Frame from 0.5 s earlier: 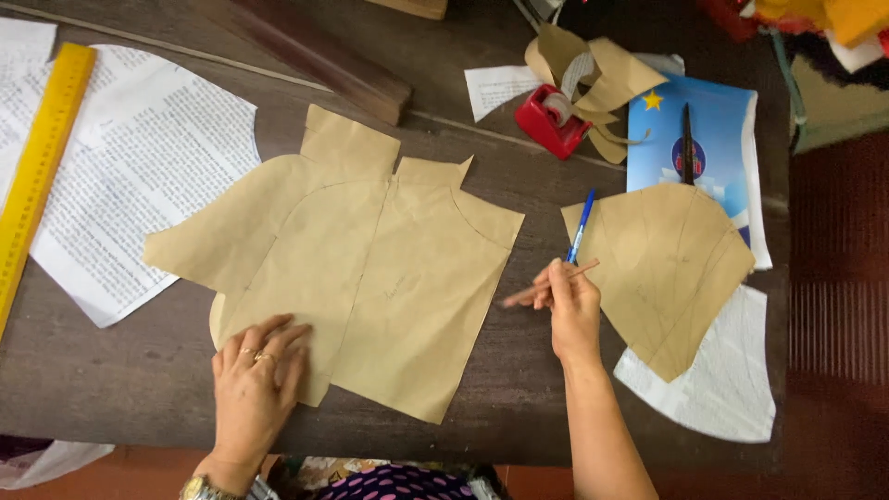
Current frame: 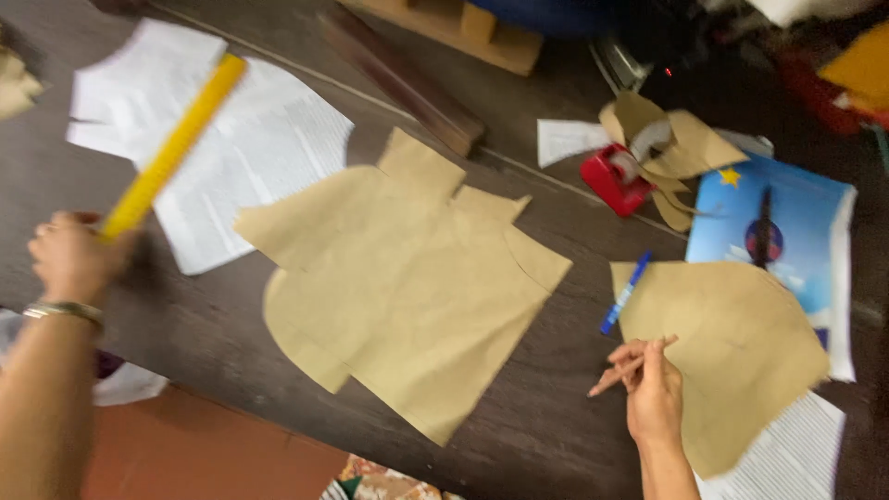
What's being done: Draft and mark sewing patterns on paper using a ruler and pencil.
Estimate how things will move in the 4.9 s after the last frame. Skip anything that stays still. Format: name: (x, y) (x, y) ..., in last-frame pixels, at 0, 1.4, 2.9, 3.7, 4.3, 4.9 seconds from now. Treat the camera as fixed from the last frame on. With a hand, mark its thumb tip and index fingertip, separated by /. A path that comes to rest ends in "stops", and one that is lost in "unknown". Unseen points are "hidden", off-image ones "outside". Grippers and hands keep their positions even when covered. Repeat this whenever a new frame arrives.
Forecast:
yellow ruler: (167, 157) (253, 386) (389, 453) (358, 493) (358, 494) (365, 489)
wooden pencil: (632, 365) (579, 328) (587, 309) (519, 373) (525, 384) (542, 365)
left hand: (145, 231)/(94, 221) (231, 472)/(233, 455) (367, 469)/(357, 462) (376, 464)/(359, 466) stops
right hand: (658, 342)/(611, 361) (600, 305)/(564, 327) (579, 307)/(572, 296) (502, 376)/(494, 373) (506, 381)/(497, 377) (523, 361)/(513, 357)

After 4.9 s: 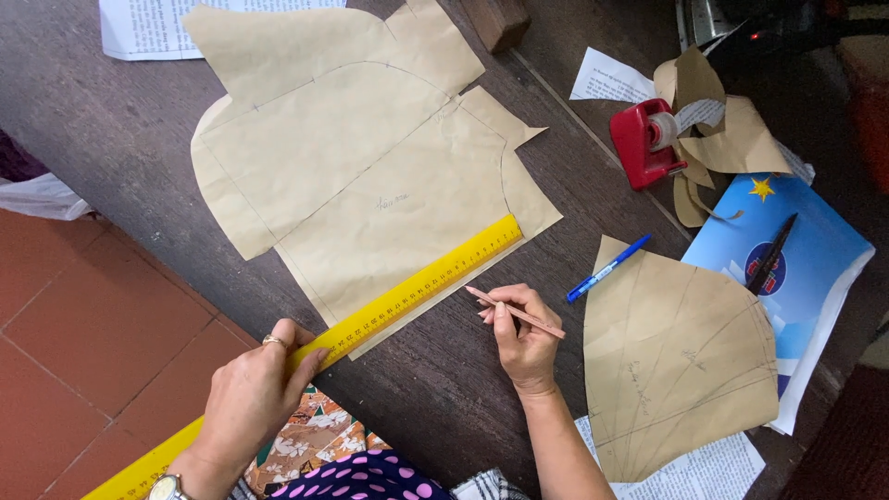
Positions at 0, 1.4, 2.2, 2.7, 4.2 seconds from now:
yellow ruler: (308, 360) (323, 350) stops
wooden pencil: (515, 312) (525, 294) (526, 293) (540, 287) (539, 285)
right hand: (498, 303)/(490, 296) (509, 285)/(500, 282) (511, 285)/(502, 281) (523, 276)/(515, 273) (523, 276)/(514, 272)

